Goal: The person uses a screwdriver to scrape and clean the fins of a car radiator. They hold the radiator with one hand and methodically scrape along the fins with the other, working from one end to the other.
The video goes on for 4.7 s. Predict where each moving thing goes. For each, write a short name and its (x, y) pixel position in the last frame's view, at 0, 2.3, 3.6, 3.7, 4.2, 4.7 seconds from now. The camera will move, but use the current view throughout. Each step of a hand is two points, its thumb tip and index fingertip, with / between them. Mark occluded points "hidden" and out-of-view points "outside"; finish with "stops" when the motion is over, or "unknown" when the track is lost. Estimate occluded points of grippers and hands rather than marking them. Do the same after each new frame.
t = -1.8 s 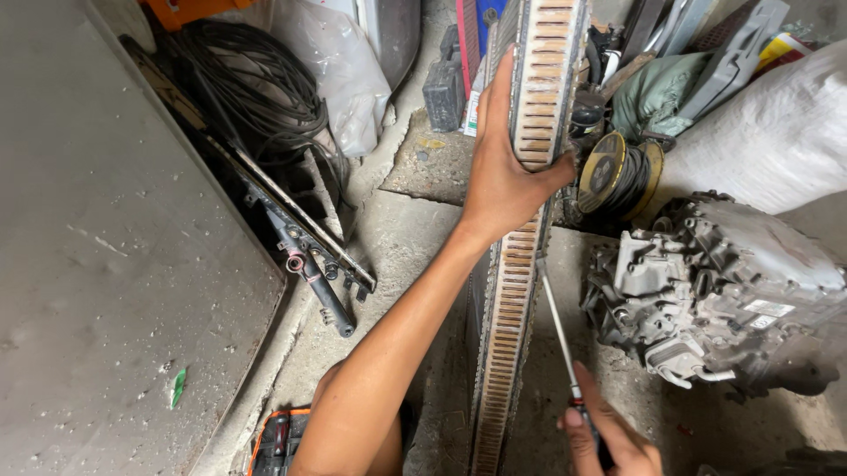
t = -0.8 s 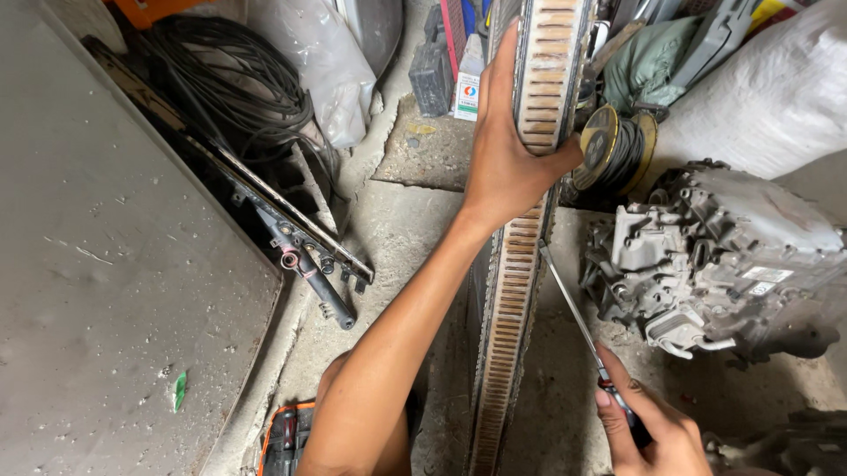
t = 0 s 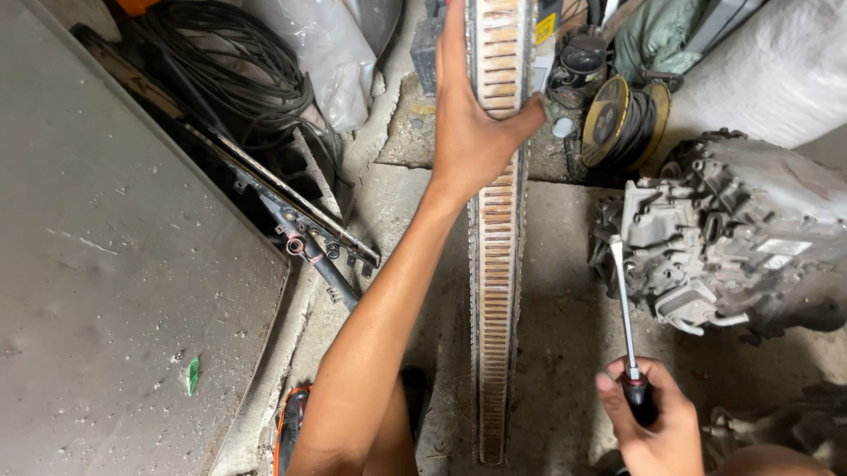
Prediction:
car radiator core: (498, 205) (434, 236) (610, 346) (610, 347) (604, 343) (599, 340)
long flathead screwdriver with red and black handle: (630, 357) (590, 253) (671, 364) (671, 371) (680, 364) (661, 358)
left hand: (532, 100)/(458, 1) (322, 208)/(290, 118) (464, 348)/(428, 308) (465, 350)/(429, 312) (473, 343)/(436, 298) (408, 338)/(409, 276)
right hand: (598, 377)/(611, 371) (651, 289)/(604, 196) (707, 386)/(677, 310) (708, 392)/(677, 317) (721, 385)/(684, 310) (705, 379)/(671, 309)

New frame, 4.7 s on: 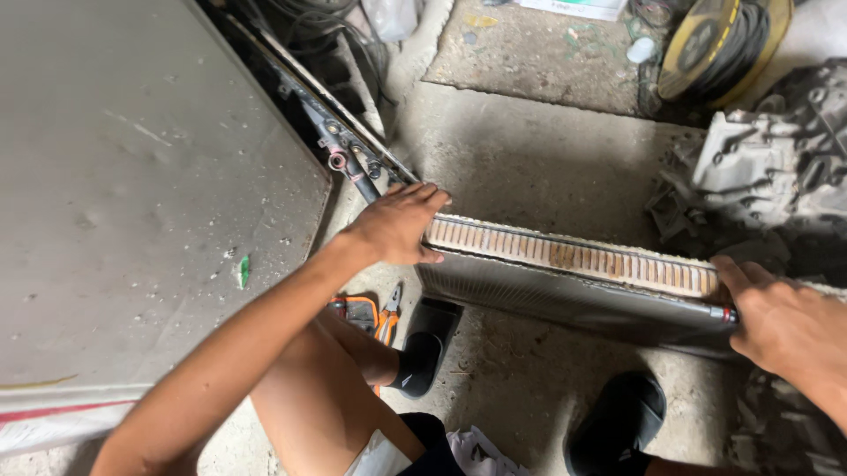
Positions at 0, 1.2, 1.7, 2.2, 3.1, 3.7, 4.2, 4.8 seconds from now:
car radiator core: (642, 284) (608, 273) (613, 286) (601, 289) (590, 293) (588, 295) (597, 285) (597, 289)
long flathead screwdriver with red and black handle: (704, 309) (409, 235) (380, 372) (378, 360) (385, 355) (395, 351) (408, 344) (401, 344)
left hand: (443, 262)/(450, 201) (427, 245)/(440, 243) (385, 413)/(372, 355) (384, 399)/(380, 342) (390, 388)/(391, 337) (406, 377)/(403, 325) (415, 388)/(410, 337) (411, 370)/(408, 321)
right hand: (750, 335)/(729, 261) (440, 291)/(439, 245) (470, 266)/(483, 224) (464, 276)/(478, 224) (461, 279)/(473, 234) (458, 275)/(475, 232) stops

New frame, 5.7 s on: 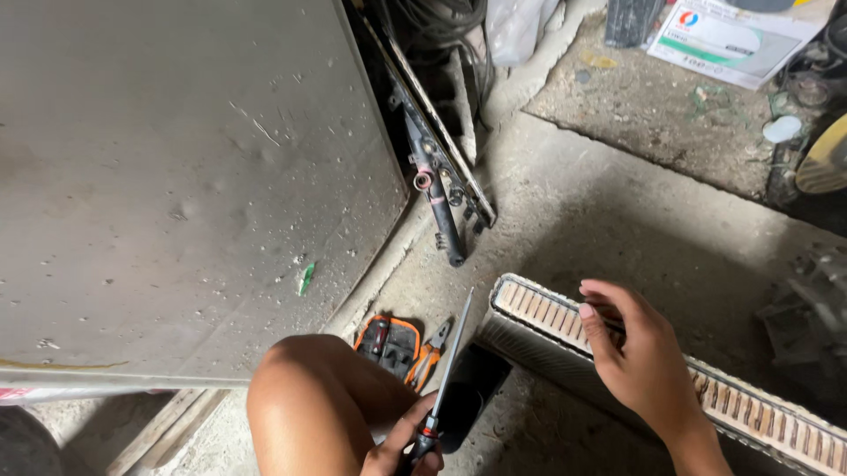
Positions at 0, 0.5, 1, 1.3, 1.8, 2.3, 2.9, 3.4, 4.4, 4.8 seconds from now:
car radiator core: (715, 407) (721, 414) (715, 410) (712, 413) (713, 413) (685, 403) (683, 397) (687, 400) (684, 400) (691, 399)
long flathead screwdriver with red and black handle: (435, 407) (414, 383) (428, 373) (436, 382) (440, 425) (440, 407) (452, 414) (447, 408) (453, 395) (446, 400)
left hand: (435, 450)/(431, 397) (417, 456)/(405, 377) (415, 425)/(412, 379) (412, 429)/(409, 385) (402, 467)/(431, 428) outside/(434, 412) outside/(450, 415) outside/(441, 413) (434, 466)/(449, 384) outside/(444, 392)
right hand: (585, 309)/(586, 285) (598, 315)/(594, 295) (586, 328)/(586, 311) (586, 334)/(587, 314) (537, 348)/(556, 294) (494, 342)/(539, 282) (491, 316)/(543, 293) (490, 315)/(530, 275) (481, 312)/(533, 284) (481, 299)/(539, 273)

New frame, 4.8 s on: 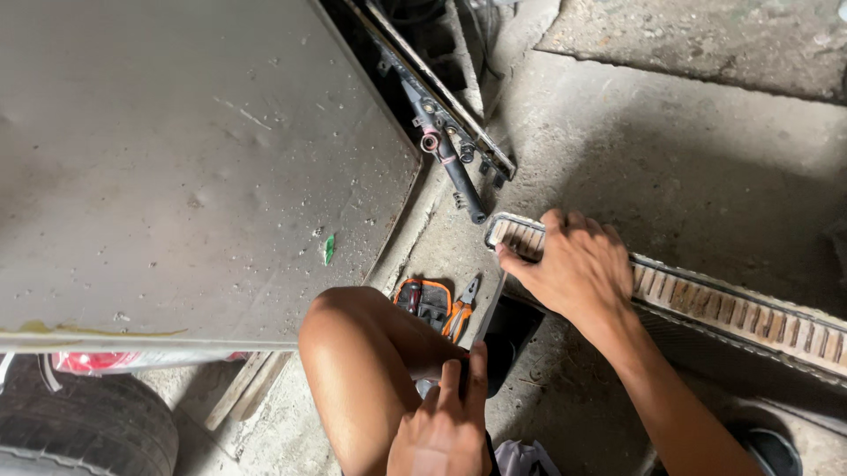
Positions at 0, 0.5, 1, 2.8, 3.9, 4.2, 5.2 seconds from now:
car radiator core: (715, 317) (730, 318) (727, 312) outside (809, 322) (814, 329) (832, 321)
long flathead screwdriver with red and black handle: (474, 346) (496, 327) (486, 344) (485, 316) (658, 169) (642, 161) (628, 119)
left hand: (466, 419)/(470, 339) (483, 408)/(487, 333) (474, 424)/(480, 339) (464, 383)/(451, 331) (591, 282)/(571, 238) (590, 274)/(573, 246) (603, 255)/(574, 241)
right hand: (498, 249)/(557, 215) (510, 240)/(569, 224) (516, 236)/(576, 223) (490, 364)/(468, 318) (795, 94)/(667, 139) (759, 81)/(656, 137) (635, 38)/(628, 76)

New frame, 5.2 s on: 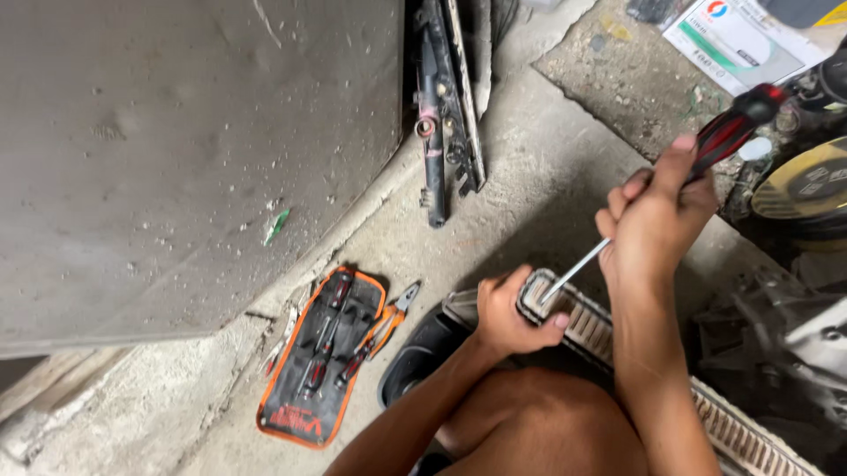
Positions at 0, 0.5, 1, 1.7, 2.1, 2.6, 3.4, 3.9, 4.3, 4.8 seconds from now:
car radiator core: (708, 416) (718, 417) (736, 433) (738, 424) (725, 419) (726, 423) (750, 442) (760, 447) (776, 447) (779, 458)
long flathead screwdriver with red and black handle: (648, 205) (628, 195) (617, 190) (630, 192) (640, 205) (636, 208) (624, 184) (628, 176) (633, 178) (637, 182)
right hand: (694, 135)/(666, 164) (662, 125)/(644, 141) (644, 113)/(632, 127) (667, 117)/(644, 148) (690, 139)/(659, 173) (691, 140)/(659, 172) (652, 106)/(635, 127) (652, 103)/(639, 132) (667, 103)/(650, 131) (669, 112)/(651, 143)

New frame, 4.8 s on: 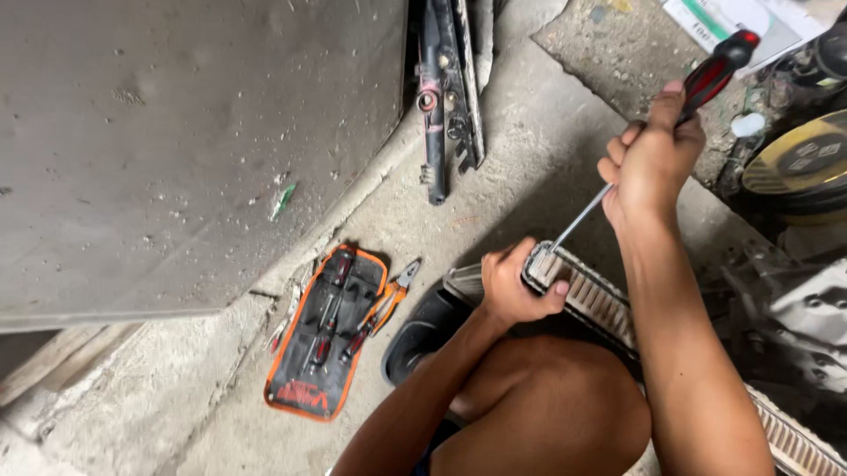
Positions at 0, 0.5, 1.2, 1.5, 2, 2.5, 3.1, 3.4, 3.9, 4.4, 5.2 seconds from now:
car radiator core: (761, 416) (768, 420) (774, 429) (758, 416) (757, 412) (746, 405) (762, 411) (759, 411) (760, 413) (755, 417) (749, 409)
long flathead screwdriver with red and black handle: (638, 156) (644, 149) (642, 148) (629, 153) (634, 155) (616, 164) (622, 157) (617, 156) (620, 156) (624, 157) (600, 169)
right hand: (672, 85)/(653, 117) (777, 68)/(686, 104) (741, 59)/(669, 111) (713, 64)/(652, 113) (714, 65)/(661, 114) (689, 74)/(640, 122) (691, 66)/(644, 116) (685, 68)/(639, 117) (688, 70)/(640, 119) (689, 69)/(645, 116) (655, 76)/(625, 121)

